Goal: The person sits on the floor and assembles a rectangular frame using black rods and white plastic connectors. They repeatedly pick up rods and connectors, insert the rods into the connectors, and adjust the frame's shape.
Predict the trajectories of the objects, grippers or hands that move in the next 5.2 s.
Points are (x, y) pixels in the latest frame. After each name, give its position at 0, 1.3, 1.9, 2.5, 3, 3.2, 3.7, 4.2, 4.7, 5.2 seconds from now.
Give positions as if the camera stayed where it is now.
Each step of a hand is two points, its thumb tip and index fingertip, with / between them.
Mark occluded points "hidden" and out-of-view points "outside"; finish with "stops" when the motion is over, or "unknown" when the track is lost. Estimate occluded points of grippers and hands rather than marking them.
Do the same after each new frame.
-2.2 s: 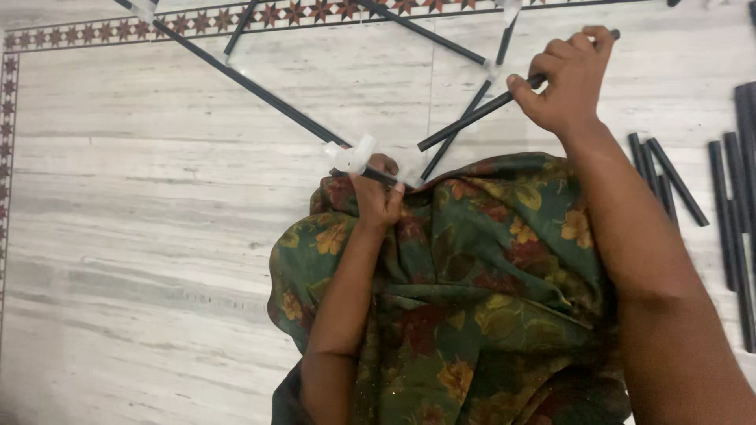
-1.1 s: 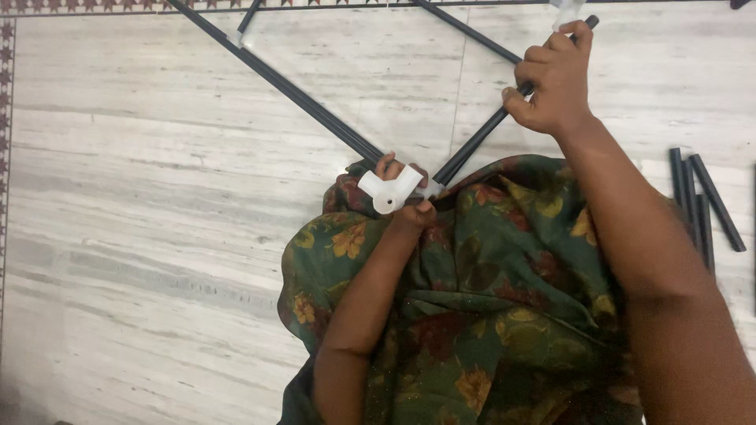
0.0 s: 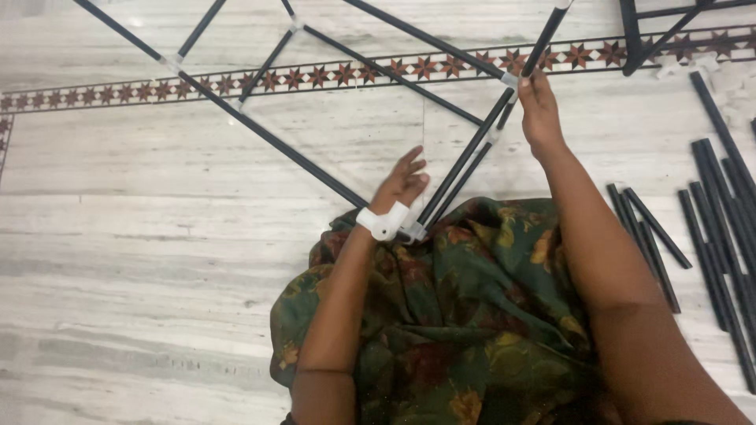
black rod frame with white connectors: (343, 100) (345, 96) (350, 102) (353, 107) (344, 105) (345, 105) (344, 106) (349, 97) (343, 100) (325, 83)
short black rod: (467, 157) (476, 143) (474, 142) (473, 143) (474, 146) (475, 147) (471, 150) (456, 168) (451, 162) (440, 165)
left hand: (425, 178)/(418, 148) (439, 191)/(450, 164) (440, 190)/(449, 166) (437, 191)/(448, 167) (439, 195)/(450, 168) (438, 196)/(449, 168) (437, 196)/(449, 171) (345, 233)/(383, 205) (381, 243)/(402, 229) (373, 240)/(384, 218)
right hand: (523, 80)/(526, 64) (525, 72)/(511, 72) (526, 71)/(514, 71) (521, 73)/(514, 72) (519, 80)/(512, 76) (516, 80)/(511, 76) (509, 88)/(504, 82) (501, 92)/(502, 79) (495, 93)/(496, 84) (485, 90)/(497, 75)

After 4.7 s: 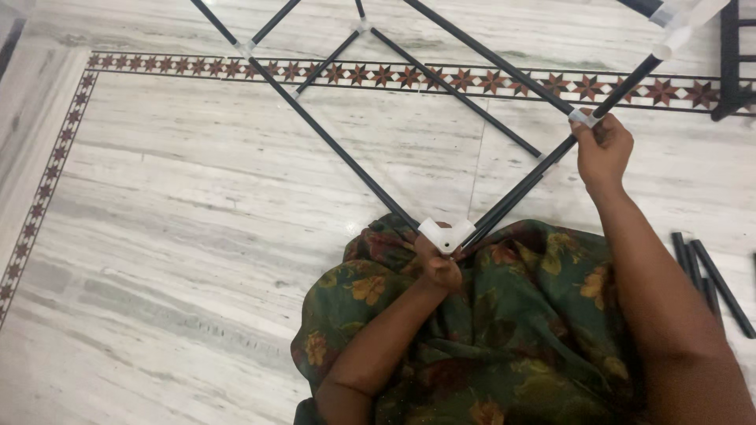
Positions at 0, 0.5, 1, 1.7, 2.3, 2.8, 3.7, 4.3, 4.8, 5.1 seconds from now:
black rod frame with white connectors: (419, 106) (405, 86) (440, 98) (461, 106) (461, 107) (464, 106) (466, 111) (469, 113) (473, 118) (473, 118)
short black rod: (520, 189) (506, 189) (490, 178) (495, 175) (497, 182) (501, 180) stops
bunch of long black rods: hidden hidden (685, 390) (685, 390) (685, 390) (685, 390) (686, 383) (685, 372) (706, 394) (703, 387)
left hand: (439, 263)/(456, 249) (424, 255)/(435, 231) (401, 231)/(419, 214) (401, 239)/(420, 218) (409, 239)/(421, 224) (415, 241)/(424, 225) stops
right hand: (578, 124)/(580, 115) (571, 120)/(586, 106) outside outside outside outside (691, 353)/(706, 339) (658, 367)/(662, 339) outside/(676, 409) (687, 400)/(682, 373)

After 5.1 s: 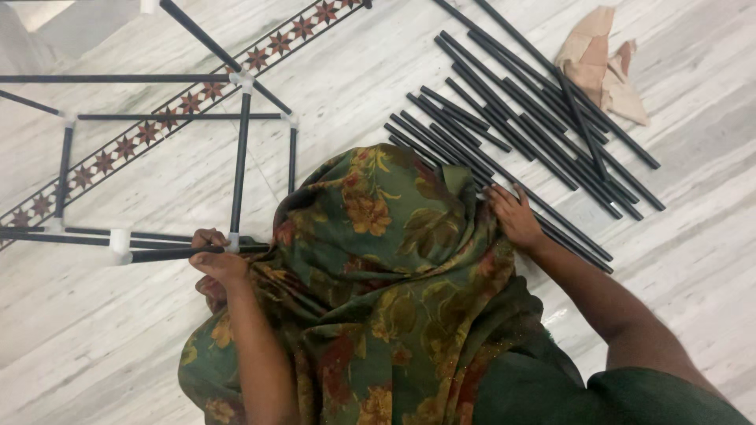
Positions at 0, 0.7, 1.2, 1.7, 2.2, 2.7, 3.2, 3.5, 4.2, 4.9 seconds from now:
black rod frame with white connectors: (154, 136) (156, 127) (152, 126) (148, 126) (123, 140) (115, 161) outside outside outside outside
short black rod: (241, 163) (240, 157) (238, 160) (241, 158) (241, 155) (252, 165) (175, 220) (169, 221) (148, 225) (146, 238)
short black rod: hidden (436, 166) (428, 167) (459, 140) (449, 140) (365, 89) (216, 99) (194, 102) (177, 92) (178, 116)
bunch of long black rods: (506, 195) (504, 183) (504, 187) (514, 167) (507, 181) (507, 181) hidden hidden hidden hidden
left hand: (192, 260)/(219, 242) (193, 268)/(216, 244) (196, 267)/(217, 242) (197, 261)/(219, 236) (204, 255)/(225, 236) (220, 260)/(232, 222) (92, 289)/(124, 236) (102, 297)/(137, 250) (106, 292)/(136, 254) (106, 318)/(140, 268)
right hand: (504, 211)/(490, 196) (433, 241)/(428, 227) (440, 170)/(434, 158) (472, 127)/(476, 121) (453, 162)/(465, 157) (379, 85)/(358, 88) (227, 93)/(198, 104) (198, 99)/(170, 109) (174, 80)/(151, 101) (174, 145)/(150, 129)

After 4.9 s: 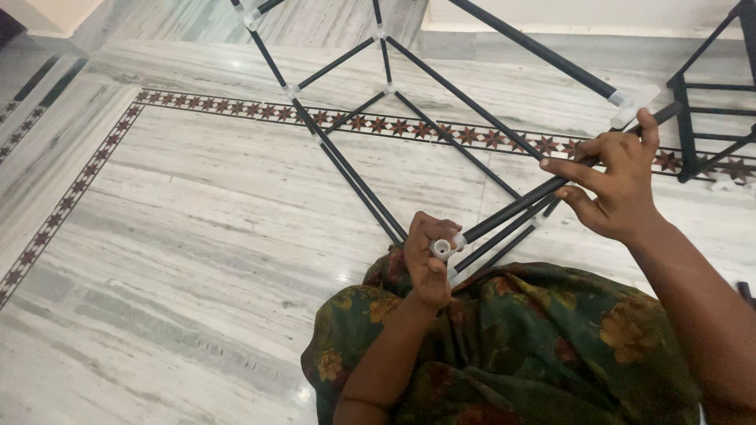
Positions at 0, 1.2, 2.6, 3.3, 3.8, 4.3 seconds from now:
short black rod: (502, 234) (499, 241) hidden hidden hidden (519, 240)
short black rod: (571, 172) (553, 184) (544, 189) (535, 191) (534, 193) (536, 181)
left hand: (436, 260)/(454, 241) (442, 266)/(452, 254) (584, 188)/(596, 131) (562, 190)/(569, 155) (566, 192)/(573, 155) (515, 334)/(485, 267)
right hand: (550, 187)/(543, 165) (535, 182)/(536, 185) (664, 92)/(618, 98) (676, 91)/(627, 99) (690, 104)/(619, 102) (683, 95)/(630, 96)

